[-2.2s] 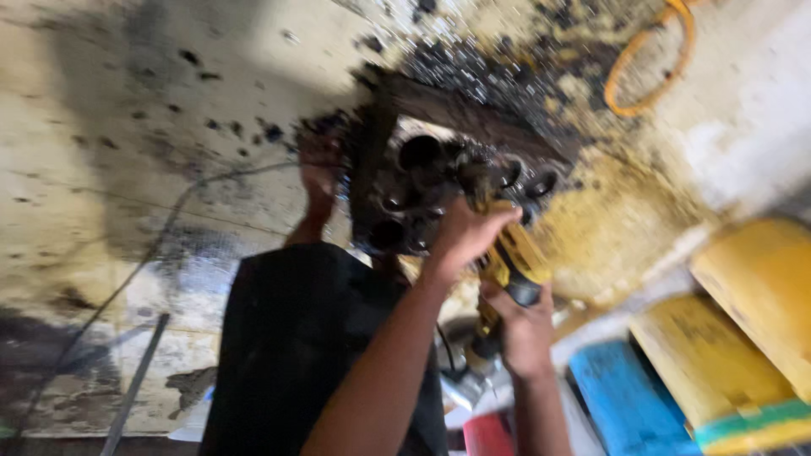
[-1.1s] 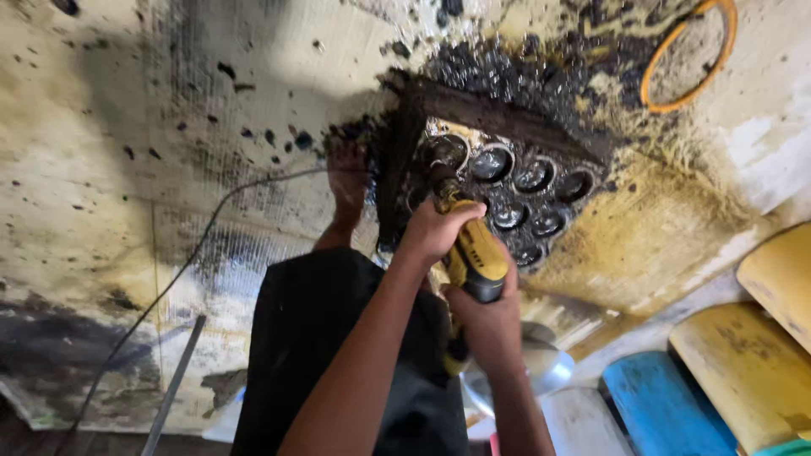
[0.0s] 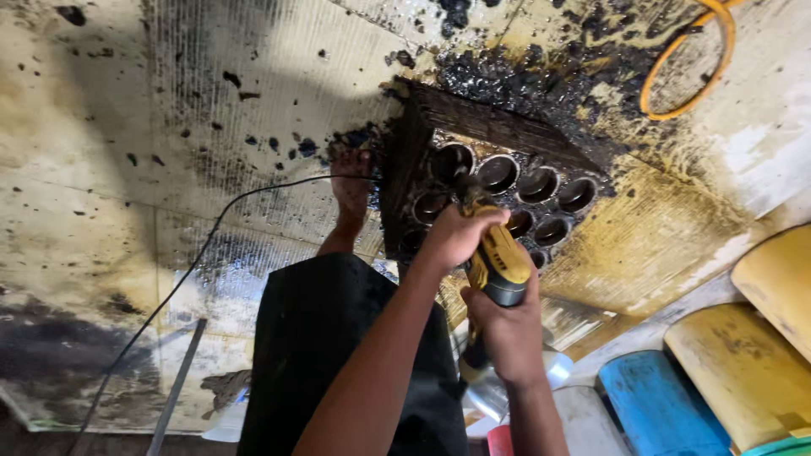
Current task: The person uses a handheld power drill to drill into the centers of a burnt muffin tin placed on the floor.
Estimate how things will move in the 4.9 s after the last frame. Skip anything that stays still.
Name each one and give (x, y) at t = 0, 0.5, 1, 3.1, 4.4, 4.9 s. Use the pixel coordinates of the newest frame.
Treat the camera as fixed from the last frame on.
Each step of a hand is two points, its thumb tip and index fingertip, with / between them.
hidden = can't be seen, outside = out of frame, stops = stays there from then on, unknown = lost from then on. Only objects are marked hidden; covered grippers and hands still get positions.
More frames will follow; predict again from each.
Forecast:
yellow and black power drill: (497, 253) (508, 256) (501, 251) hidden (582, 418) (531, 319)
burnt twelve-cup muffin tin: hidden hidden hidden outside (464, 220) (473, 194)
left hand: (507, 215)/(505, 217) (515, 214)/(504, 220) (499, 207)/(490, 223) outside (384, 223)/(375, 211) (483, 267)/(472, 274)
right hand: (470, 297)/(506, 251) (485, 295)/(512, 270) (474, 287)/(492, 255) (499, 228)/(507, 218) (578, 441)/(578, 413) (518, 360)/(535, 335)

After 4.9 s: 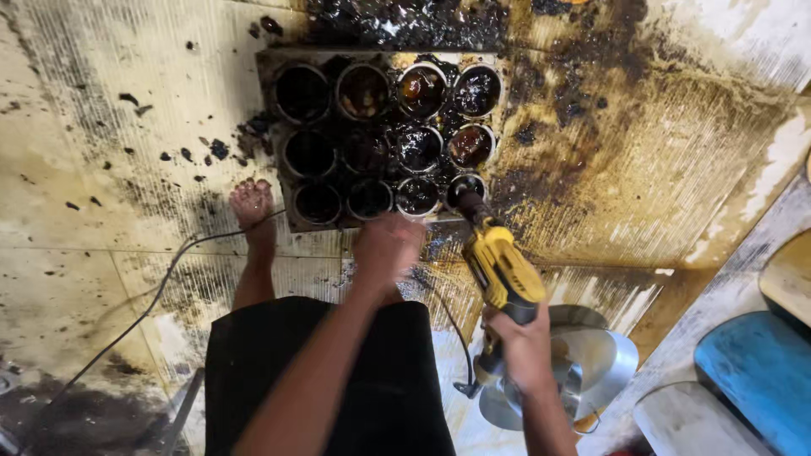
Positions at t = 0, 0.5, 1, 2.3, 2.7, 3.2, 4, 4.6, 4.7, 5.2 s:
yellow and black power drill: (503, 267) (503, 271) (509, 270) (506, 275) (500, 266) (494, 271) (495, 262) (507, 271) (507, 275) (453, 268)
left hand: (421, 218)/(417, 232) (514, 234)/(495, 246) (513, 232)/(499, 240) (510, 237)/(486, 236) (502, 228)/(478, 224) (495, 230)/(486, 237) (499, 226)/(493, 234) (505, 232)/(494, 239) (513, 235)/(498, 239) (456, 228)/(449, 224)
right hand: (495, 322)/(517, 287) (482, 311)/(513, 272) (484, 310)/(515, 269) (489, 321)/(495, 302) (479, 306)/(498, 278) (475, 306)/(504, 259) (479, 302)/(500, 274) (486, 307)/(506, 285) (483, 307)/(503, 285) (433, 306)/(469, 256)

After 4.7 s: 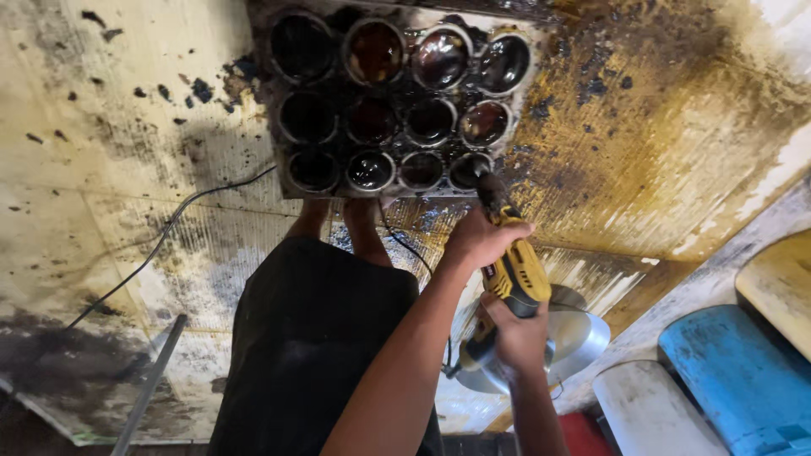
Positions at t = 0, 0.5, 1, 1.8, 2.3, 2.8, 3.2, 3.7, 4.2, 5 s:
yellow and black power drill: (516, 270) (464, 259) (458, 266) (474, 268) (461, 266) (467, 265) (467, 267) (475, 268) (482, 268) (463, 266)
left hand: (527, 230)/(509, 231) (472, 219)/(462, 212) (469, 228)/(462, 232) (476, 222)/(465, 227) (469, 220)/(459, 215) (471, 225)/(456, 228) (472, 224)/(463, 232) (477, 225)/(465, 223) (488, 238)/(474, 237) (474, 225)/(464, 222)
right hand: (488, 300)/(509, 278) (442, 299)/(481, 249) (435, 303)/(470, 260) (449, 303)/(480, 258) (444, 303)/(478, 251) (440, 304)/(476, 259) (445, 305)/(475, 259) (446, 303)/(477, 266) (451, 302)/(467, 284) (441, 297)/(472, 261)

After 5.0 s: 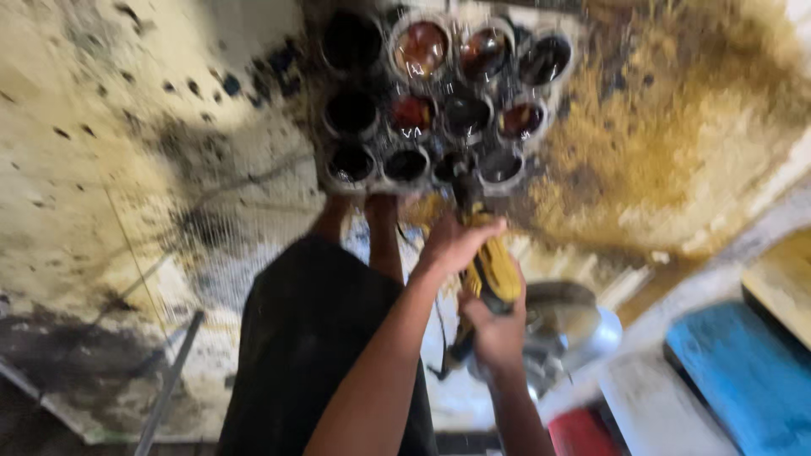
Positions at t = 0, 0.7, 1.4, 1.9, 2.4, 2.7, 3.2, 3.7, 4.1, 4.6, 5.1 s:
yellow and black power drill: (492, 267) (503, 260) (449, 284) (456, 262) (456, 270) (460, 266) (463, 255) (454, 266) (460, 254) (452, 264) (453, 261)
left hand: (504, 227)/(492, 224) (512, 224)/(496, 225) (462, 234)/(441, 222) (463, 213)/(450, 219) (463, 213)/(433, 204) (464, 214)/(445, 220) (467, 205)/(454, 212) (460, 214)/(443, 222) (463, 208)/(437, 218) (461, 212)/(438, 207) (464, 211)/(447, 218)
right hand: (469, 297)/(500, 263) (475, 292)/(500, 265) (438, 330)/(474, 274) (427, 300)/(468, 250) (435, 306)/(470, 253) (441, 300)/(473, 249) (442, 296)/(477, 242) (428, 298)/(467, 248) (441, 296)/(473, 248) (432, 306)/(472, 250) (434, 295)/(468, 249)

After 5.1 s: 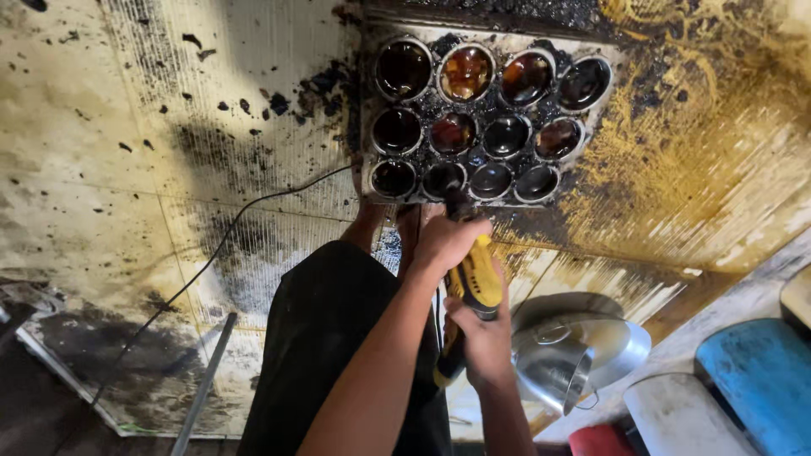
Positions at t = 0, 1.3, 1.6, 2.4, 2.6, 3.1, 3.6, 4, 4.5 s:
yellow and black power drill: (474, 271) (421, 295) (399, 278) (418, 262) (414, 267) (415, 276) (425, 283) (417, 270) (415, 267)
left hand: (485, 222)/(468, 228) (418, 242)/(422, 243) (405, 225)/(409, 226) (418, 210)/(420, 224) (418, 214)/(419, 213) (423, 225)/(424, 227) (435, 228)/(405, 211) (420, 213)/(416, 228) (420, 219)/(420, 220)
right hand: (456, 305)/(489, 260) (394, 348)/(438, 278) (370, 323)/(411, 261) (391, 303)/(427, 247) (387, 307)/(427, 249) (381, 311)/(424, 256) (386, 315)/(412, 276) (385, 306)/(427, 248) (386, 313)/(424, 254)

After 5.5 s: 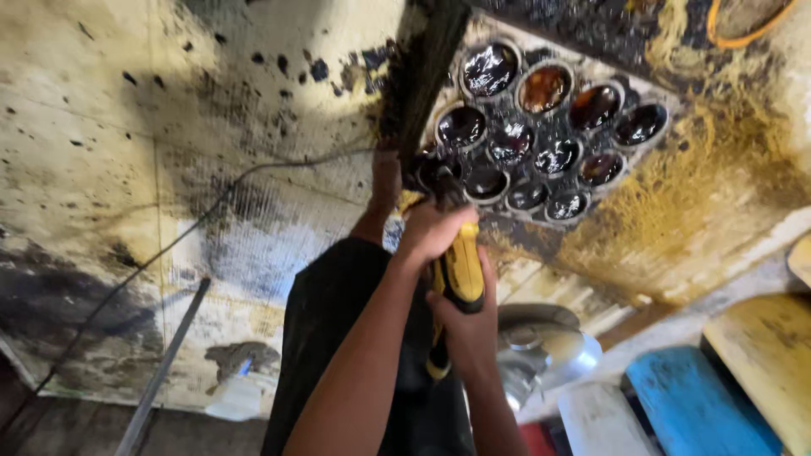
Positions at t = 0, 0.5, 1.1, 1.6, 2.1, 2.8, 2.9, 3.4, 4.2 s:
yellow and black power drill: (460, 262) (466, 264) (505, 232) (491, 237) (511, 220) (515, 223) (512, 237) (514, 240) (511, 245)
left hand: (472, 214)/(453, 216) (472, 213)/(460, 217) (510, 178)/(492, 201) (506, 170)/(488, 181) (509, 167)/(493, 191) (526, 173)/(520, 187) (522, 184)/(512, 199) (530, 200)/(519, 202) (531, 207)/(515, 213)
right hand: (435, 301)/(476, 250) (437, 304)/(478, 249) (466, 299)/(502, 259) (470, 286)/(499, 246) (491, 285)/(508, 246) (518, 275)/(540, 218) (502, 275)/(534, 219) (487, 282)/(495, 268) (485, 286)/(487, 275)

